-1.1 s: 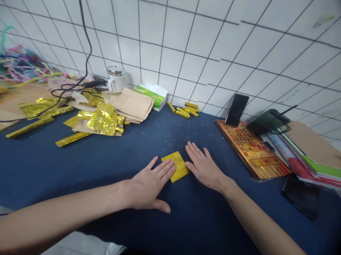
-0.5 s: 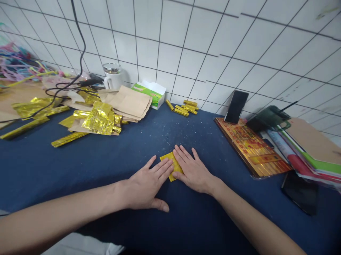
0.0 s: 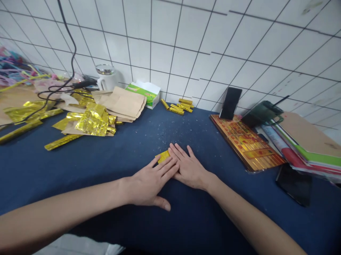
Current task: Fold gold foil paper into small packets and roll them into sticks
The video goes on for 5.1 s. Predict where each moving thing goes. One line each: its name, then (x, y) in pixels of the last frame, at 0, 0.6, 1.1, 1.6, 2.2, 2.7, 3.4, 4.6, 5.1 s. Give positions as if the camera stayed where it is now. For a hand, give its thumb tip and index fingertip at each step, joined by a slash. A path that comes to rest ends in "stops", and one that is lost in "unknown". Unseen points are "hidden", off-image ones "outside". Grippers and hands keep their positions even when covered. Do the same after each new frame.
left hand: (172, 212)/(179, 166) (160, 208)/(172, 170) (161, 209)/(172, 169) (169, 211)/(179, 167) (155, 214)/(168, 172) (156, 214)/(168, 172) (170, 211)/(180, 168) (155, 210)/(169, 170) unknown
right hand: (169, 172)/(169, 150) (164, 176)/(166, 148) (170, 174)/(168, 153) (173, 170)/(169, 153) (175, 170)/(170, 152) (165, 185)/(163, 158) unknown

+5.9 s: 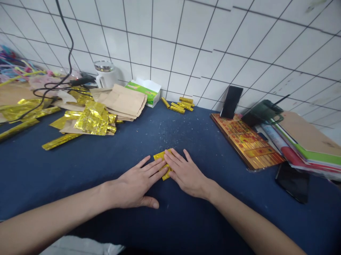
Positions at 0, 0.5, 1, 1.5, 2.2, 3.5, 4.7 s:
left hand: (157, 207)/(170, 170) (159, 208)/(170, 170) (160, 211)/(171, 168) (157, 211)/(168, 171) (154, 213)/(168, 173) (164, 209)/(169, 175) (168, 212)/(172, 174)
right hand: (170, 172)/(163, 156) (176, 167)/(166, 156) (176, 167)/(165, 155) (183, 161)/(173, 149) (181, 159)/(177, 146) (170, 182)/(165, 164) (180, 182)/(173, 173)

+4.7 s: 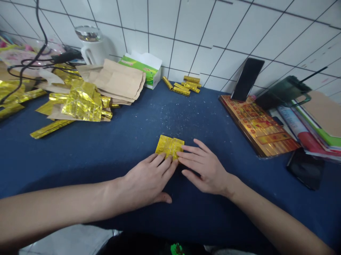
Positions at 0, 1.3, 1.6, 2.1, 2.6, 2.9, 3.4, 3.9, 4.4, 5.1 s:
left hand: (172, 200)/(176, 163) (172, 201)/(176, 163) (173, 200)/(176, 162) (173, 200)/(175, 162) (173, 199)/(175, 162) (173, 201)/(175, 165) (158, 179)/(161, 149) (156, 194)/(161, 159) (161, 190)/(165, 153) (166, 195)/(168, 150)
right hand: (186, 171)/(177, 162) (178, 158)/(173, 143) (179, 158)/(174, 142) (179, 161)/(173, 142) (181, 152)/(167, 141) (179, 153)/(164, 143) (179, 153)/(164, 143) (180, 153)/(164, 144) (183, 152)/(169, 142) (182, 152)/(170, 142)

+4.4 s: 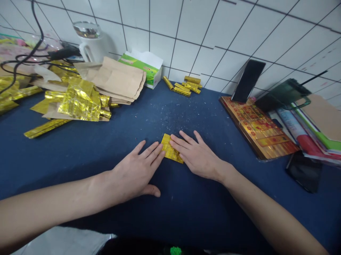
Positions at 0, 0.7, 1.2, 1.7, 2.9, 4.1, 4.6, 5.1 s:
left hand: (161, 193)/(165, 155) (166, 198)/(168, 152) (171, 180)/(172, 142) (171, 179)/(169, 139) (171, 200)/(175, 159) (166, 168)/(174, 161) (166, 160)/(170, 160) (166, 158)/(165, 160)

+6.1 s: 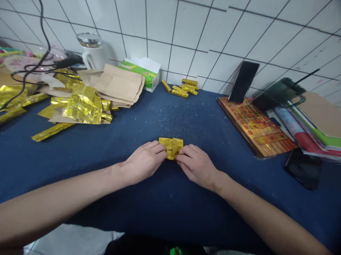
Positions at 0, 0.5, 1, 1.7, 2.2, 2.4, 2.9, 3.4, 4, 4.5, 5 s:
left hand: (164, 157)/(165, 160) (166, 162)/(172, 159) (167, 169)/(173, 160) (168, 173)/(176, 160) (167, 175)/(175, 161) (167, 175)/(174, 161) (169, 175)/(172, 164) (166, 175)/(170, 169) (166, 173)/(173, 164) (165, 166)/(173, 162) (166, 158)/(175, 160)
right hand: (179, 160)/(176, 162) (180, 162)/(173, 165) (181, 156)/(174, 148) (180, 157)/(173, 148) (180, 160)/(175, 144) (184, 151)/(181, 138) (168, 168)/(162, 143) (168, 173)/(162, 143) (180, 164)/(176, 153) (181, 161)/(178, 164) (181, 157)/(178, 162)

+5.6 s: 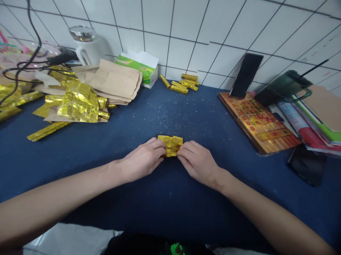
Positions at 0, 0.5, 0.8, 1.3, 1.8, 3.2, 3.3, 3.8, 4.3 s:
left hand: (163, 157)/(166, 159) (163, 155)/(166, 157) (159, 155)/(166, 157) (157, 151)/(165, 152) (161, 153)/(160, 153) (159, 149)/(161, 151) (159, 151)/(159, 154) (163, 170)/(166, 155) (165, 182)/(166, 156)
right hand: (180, 155)/(178, 160) (181, 153)/(178, 157) (180, 153)/(178, 157) (181, 152)/(177, 155) (181, 152)/(179, 157) (181, 151)/(179, 154) (181, 152)/(180, 155) (180, 164)/(178, 154) (170, 181)/(168, 158)

